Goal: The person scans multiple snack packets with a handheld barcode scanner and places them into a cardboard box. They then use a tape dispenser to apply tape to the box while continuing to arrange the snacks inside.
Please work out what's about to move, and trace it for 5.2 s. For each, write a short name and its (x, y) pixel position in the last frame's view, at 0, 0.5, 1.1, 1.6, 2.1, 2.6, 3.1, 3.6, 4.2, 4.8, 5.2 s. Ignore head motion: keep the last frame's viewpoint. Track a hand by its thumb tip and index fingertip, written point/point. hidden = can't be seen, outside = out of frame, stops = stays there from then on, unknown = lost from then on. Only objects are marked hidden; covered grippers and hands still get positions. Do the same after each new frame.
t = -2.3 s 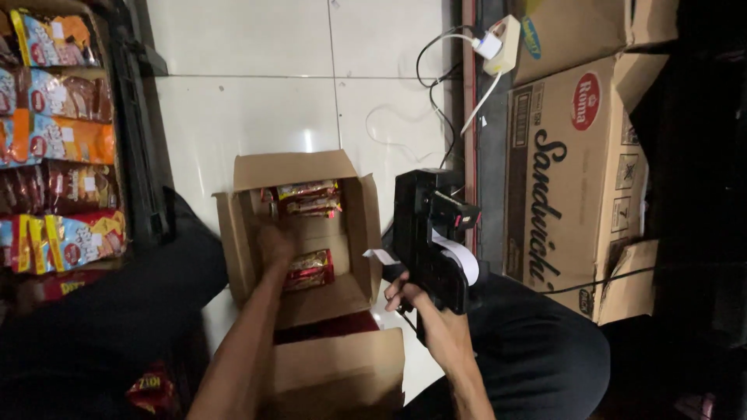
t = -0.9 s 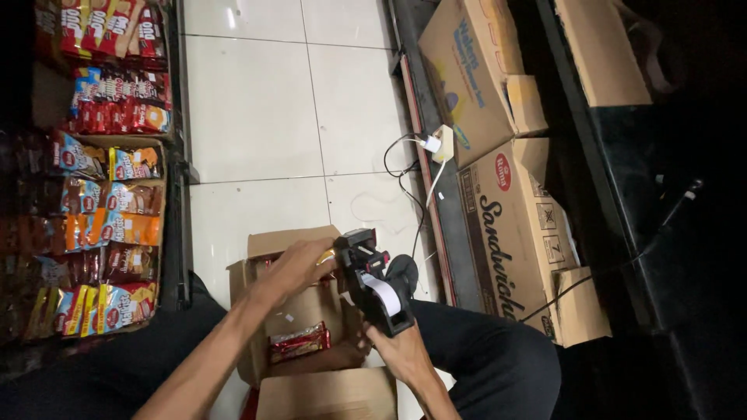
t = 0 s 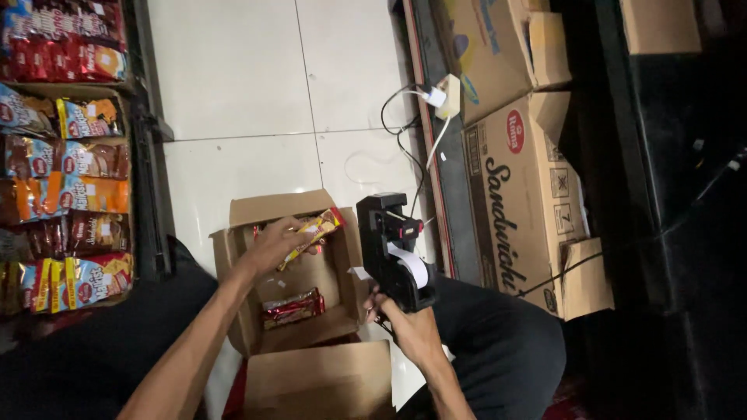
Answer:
black handheld price label gun: (393, 251) (393, 250) (394, 246) (395, 249) (395, 249) (368, 271) (365, 270) (389, 250) stops
yellow and red snack packet: (310, 236) (303, 254) (298, 234) (302, 240) (302, 240) (302, 240) (302, 240) hidden hidden hidden hidden
red snack packet: (292, 307) (292, 307) (292, 307) (306, 301) (309, 303) (315, 235) (313, 222) (296, 236) (292, 231) (297, 236) (297, 236)
left hand: (311, 237)/(308, 233) (298, 272)/(302, 264) (288, 253)/(264, 250) (293, 307)/(291, 305) (300, 306)/(293, 302) (317, 246)/(323, 226) (316, 230)/(321, 222) (294, 250)/(293, 243) (280, 251)/(260, 243) (294, 306)/(295, 301) (291, 307)/(289, 300)
right hand: (382, 301)/(373, 297) (379, 296)/(371, 296) (382, 291)/(370, 288) (385, 295)/(374, 290) (385, 296)/(375, 295) (369, 319)/(375, 308) (369, 325)/(359, 323) (380, 296)/(369, 294) stops

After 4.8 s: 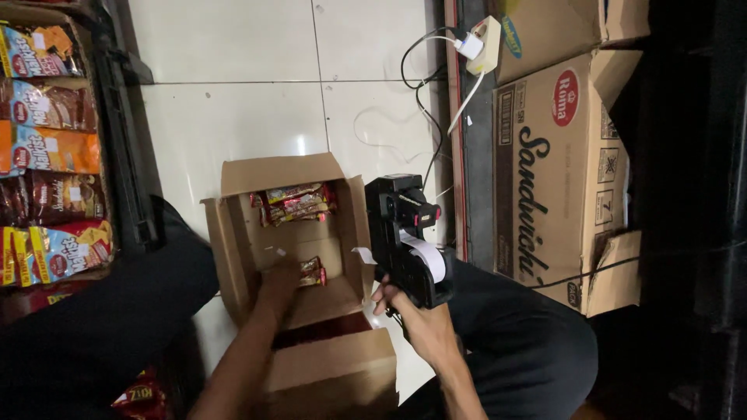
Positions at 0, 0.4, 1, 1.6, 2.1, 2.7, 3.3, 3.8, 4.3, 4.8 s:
black handheld price label gun: (407, 238) (409, 241) (407, 240) (397, 248) (388, 258) (414, 244) (409, 238) (412, 243) (413, 238) (405, 244)
red and gold snack packet: (306, 272) (307, 274) (310, 271) (334, 235) (361, 281) (300, 222) (300, 203) (297, 209) stops
light blue and brown snack packet: hidden hidden hidden (295, 275) (295, 275) (295, 275) (295, 275) (295, 275) (308, 266) (329, 228)
left hand: (295, 272)/(295, 267) (292, 271)/(289, 264) (297, 269)/(292, 268) (326, 230)/(324, 212) (335, 242)/(350, 210) (292, 233)/(296, 228) (288, 208)/(272, 196) (289, 265)/(285, 259) (305, 275)/(292, 268) (316, 225)/(317, 225)
right hand: (393, 289)/(381, 285) (395, 294)/(384, 289) (395, 299)/(384, 293) (390, 307)/(391, 310) (376, 313)/(369, 301) (398, 300)/(386, 293) (396, 291)/(382, 286) (398, 293)/(385, 289) (400, 291)/(388, 285) (396, 303)/(386, 302)

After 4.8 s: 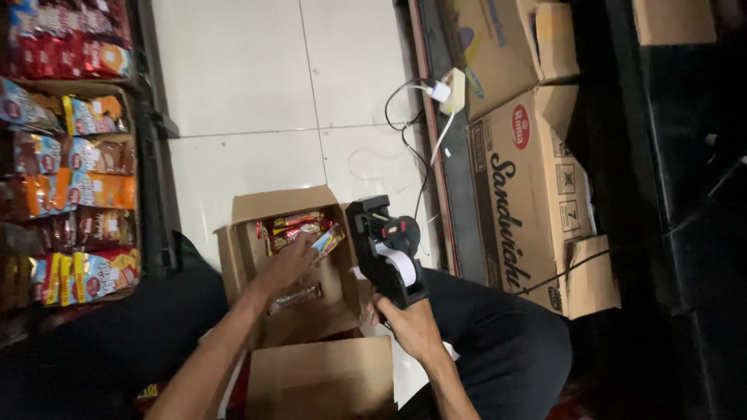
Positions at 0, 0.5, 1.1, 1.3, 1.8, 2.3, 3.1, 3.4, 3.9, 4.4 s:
black handheld price label gun: (386, 251) (358, 264) (393, 250) (393, 250) (391, 246) (395, 244) (393, 249) (390, 249) (375, 261) (356, 268)
light blue and brown snack packet: (323, 244) (309, 246) (300, 244) (296, 242) (300, 225) (298, 235) (298, 235) (298, 235) hidden hidden
light blue and yellow snack packet: (295, 297) (295, 297) (295, 297) (295, 297) (295, 297) (295, 297) (295, 297) (308, 297) (302, 251) (277, 268)
left hand: (315, 248)/(316, 249) (318, 249)/(332, 237) (307, 253)/(300, 245) (295, 256)/(299, 242) (291, 236)/(272, 230) (270, 250)/(261, 244) (290, 296)/(285, 297) (297, 293)/(294, 289) (312, 253)/(312, 239) (316, 255)/(315, 228)
right hand: (381, 302)/(373, 302) (366, 318)/(363, 317) (384, 298)/(375, 300) (383, 295)/(372, 295) (381, 290)/(370, 289) (384, 291)/(373, 287) (382, 293)/(372, 291) (383, 292)/(374, 290) (374, 314)/(365, 304) (355, 318)/(355, 315)

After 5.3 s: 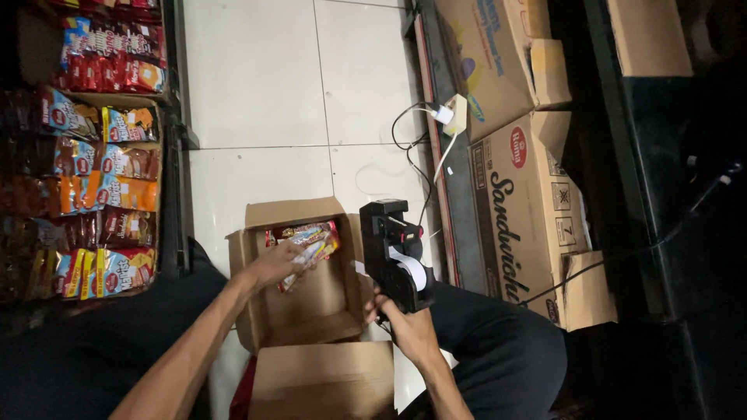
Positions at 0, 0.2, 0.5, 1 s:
light blue and yellow snack packet: (306, 253) (306, 245) (305, 220) (326, 222)
left hand: (313, 260)/(309, 254) (301, 266)/(304, 253) (304, 243)/(294, 238) (282, 238)/(258, 231)

